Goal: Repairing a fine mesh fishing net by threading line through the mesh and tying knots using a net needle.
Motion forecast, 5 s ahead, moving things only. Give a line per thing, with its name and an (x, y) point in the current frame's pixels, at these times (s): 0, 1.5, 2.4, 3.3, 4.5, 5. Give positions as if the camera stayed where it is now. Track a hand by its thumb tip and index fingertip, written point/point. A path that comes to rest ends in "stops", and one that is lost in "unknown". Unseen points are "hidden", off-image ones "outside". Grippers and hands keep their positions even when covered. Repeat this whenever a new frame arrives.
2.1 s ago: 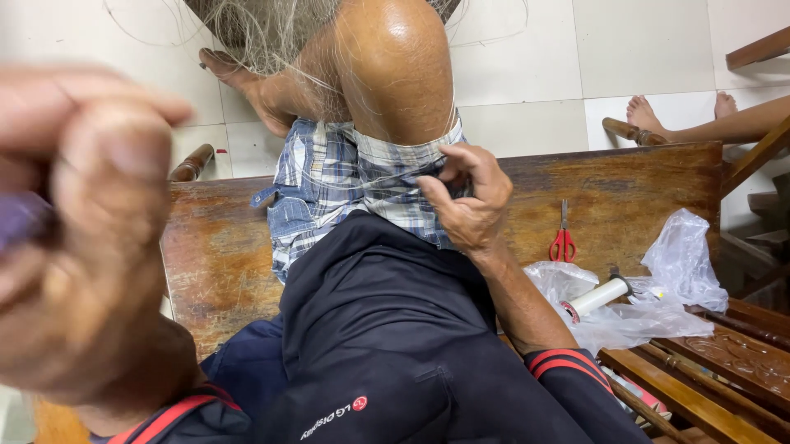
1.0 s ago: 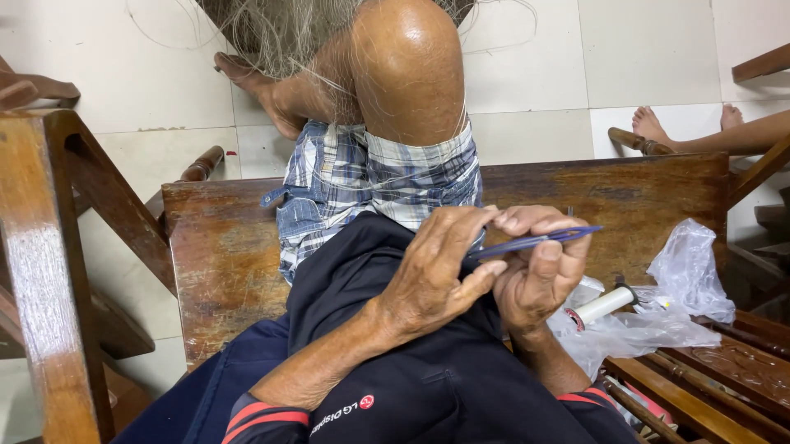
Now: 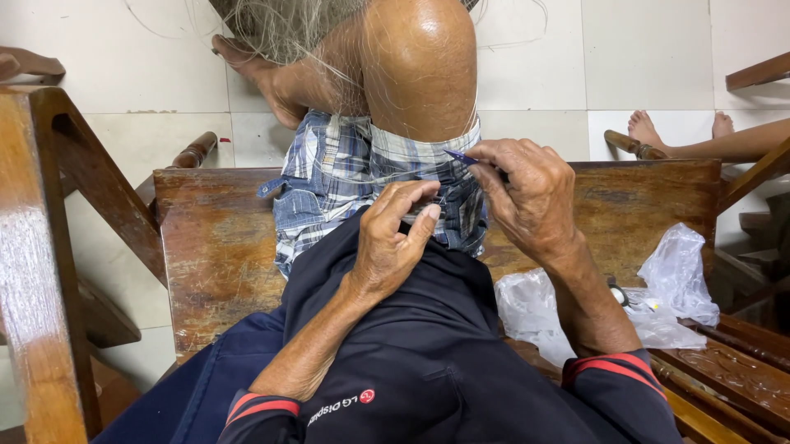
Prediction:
purple net needle: (467, 159) (438, 162) (440, 170) (324, 222) hidden hidden
left hand: (435, 206)/(438, 184) (416, 165)/(418, 157) (416, 161)/(418, 161) (249, 229)/(265, 222) unknown
right hand: (471, 161)/(469, 151) (441, 166)/(451, 159) (433, 176)/(438, 146) (453, 182)/(444, 137) (443, 153)/(448, 128) (442, 141)/(471, 130)

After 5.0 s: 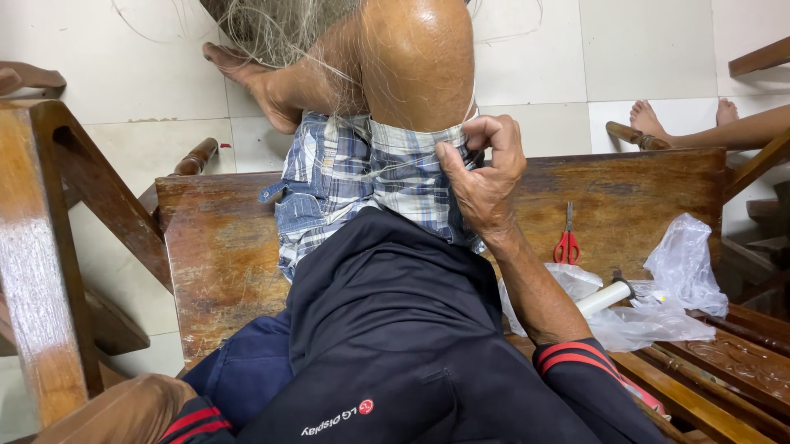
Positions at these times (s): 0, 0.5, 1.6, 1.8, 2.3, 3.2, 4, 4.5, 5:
purple net needle: hidden (24, 334) (306, 37) (306, 25) (307, 6) outside hidden hidden (430, 140)
fine mesh fishing net: (290, 27) (292, 24) outside outside outside outside outside outside outside
right hand: (439, 140)/(469, 128) (443, 139)/(456, 138) (507, 119)/(504, 123) (502, 117)/(500, 122) (491, 128)/(470, 115) (486, 126)/(479, 128) (485, 127)/(480, 128) stops

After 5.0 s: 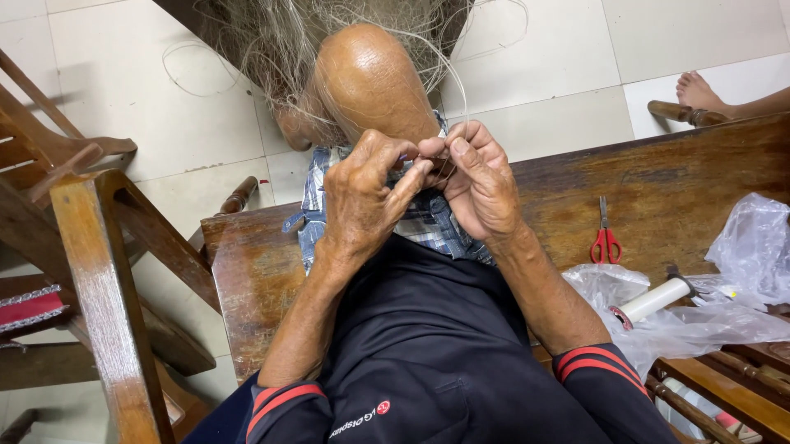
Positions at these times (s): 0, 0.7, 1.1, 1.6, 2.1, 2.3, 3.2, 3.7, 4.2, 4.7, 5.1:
purple net needle: (400, 160) (399, 175) (400, 186) (401, 185) (396, 188) (396, 187) (278, 255) (316, 235) (442, 271) (387, 320) (321, 295)
fine mesh fishing net: (284, 47) (285, 45) (287, 43) (281, 43) (278, 47) (272, 50) (283, 63) stops
left hand: (426, 161)/(416, 154) (421, 159)/(424, 160) (425, 165)/(428, 167) (419, 168)/(424, 169) (413, 168)/(417, 172) (415, 168)/(419, 170) (250, 248)/(284, 207) (277, 228)/(328, 207) (440, 285)/(458, 288) (384, 334)/(405, 317) (321, 305)/(337, 277)
right hand: (457, 142)/(452, 141) (457, 140)/(450, 133) (443, 155)/(448, 133) (438, 158)/(445, 138) (441, 158)/(449, 140) (447, 156)/(453, 139) (466, 145)/(464, 128) (466, 153)/(466, 134) (477, 139)/(470, 130) (480, 131)/(466, 129) (482, 130)/(466, 125)

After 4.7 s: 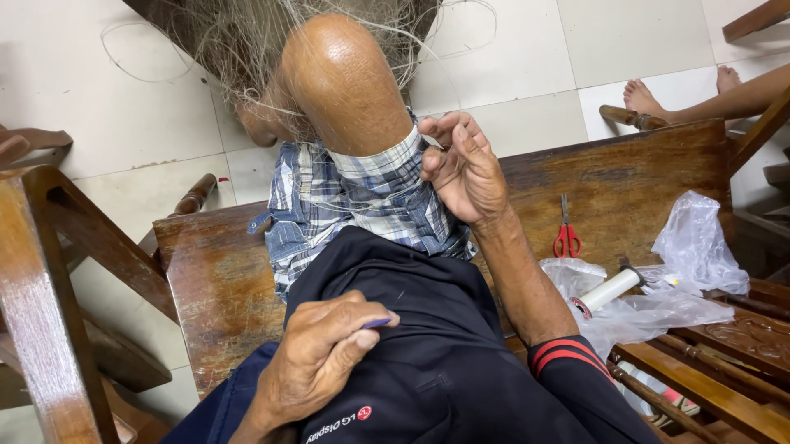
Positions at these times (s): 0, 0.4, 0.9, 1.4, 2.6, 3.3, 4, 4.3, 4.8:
purple net needle: (374, 323) (304, 300) hidden hidden (377, 114) (415, 139) (432, 143) (440, 137) (442, 122)
left hand: (372, 338)/(391, 319) (303, 311)/(319, 281) unknown
right hand: (457, 130)/(444, 128) (459, 130)/(444, 124) (456, 130)/(440, 121) (451, 138)/(439, 123) (451, 142)/(449, 142) (446, 139)/(446, 143) (431, 140)/(434, 143) (426, 143)/(431, 138) (426, 142)/(426, 149)

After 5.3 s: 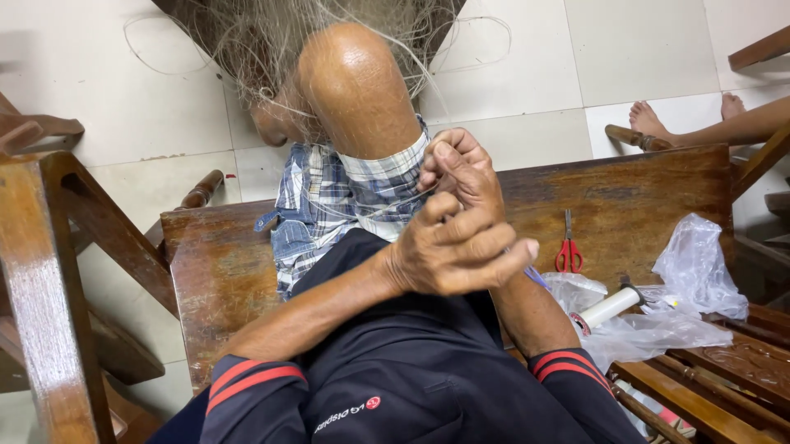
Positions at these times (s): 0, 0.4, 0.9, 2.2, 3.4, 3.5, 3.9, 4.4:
purple net needle: (533, 275) (560, 342) (597, 368) (690, 429) (668, 374) (670, 374) (668, 372) (575, 303)
fine mesh fishing net: (272, 44) (272, 54) (268, 56) (264, 65) (245, 69) (245, 69) (243, 69) (258, 62)
left hand: (513, 252)/(529, 247) (548, 314)/(565, 315) (582, 371)/(609, 361) (666, 431)/(699, 425) (651, 379)/(675, 388) (651, 378)/(675, 387) (649, 376)/(673, 385) (462, 238)/(480, 225)
right hand: (440, 149)/(436, 148) (446, 146)/(437, 147) (447, 144)/(434, 146) (446, 149)/(438, 144) (428, 182)/(435, 156) (424, 181)/(435, 156) (421, 173)/(433, 155) (418, 170)/(432, 155)

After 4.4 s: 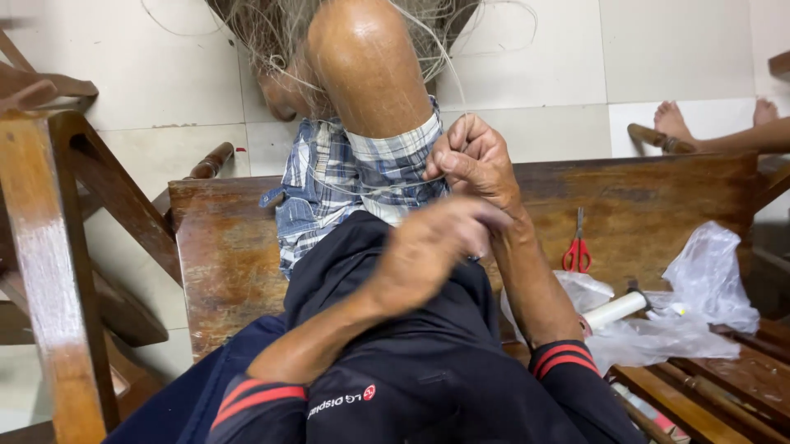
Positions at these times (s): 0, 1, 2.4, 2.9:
purple net needle: (593, 305) (415, 151) (550, 261) (358, 198)
left hand: (482, 230)/(502, 218) (400, 152)/(407, 147) (538, 243)/(532, 243) (376, 207)/(362, 179)

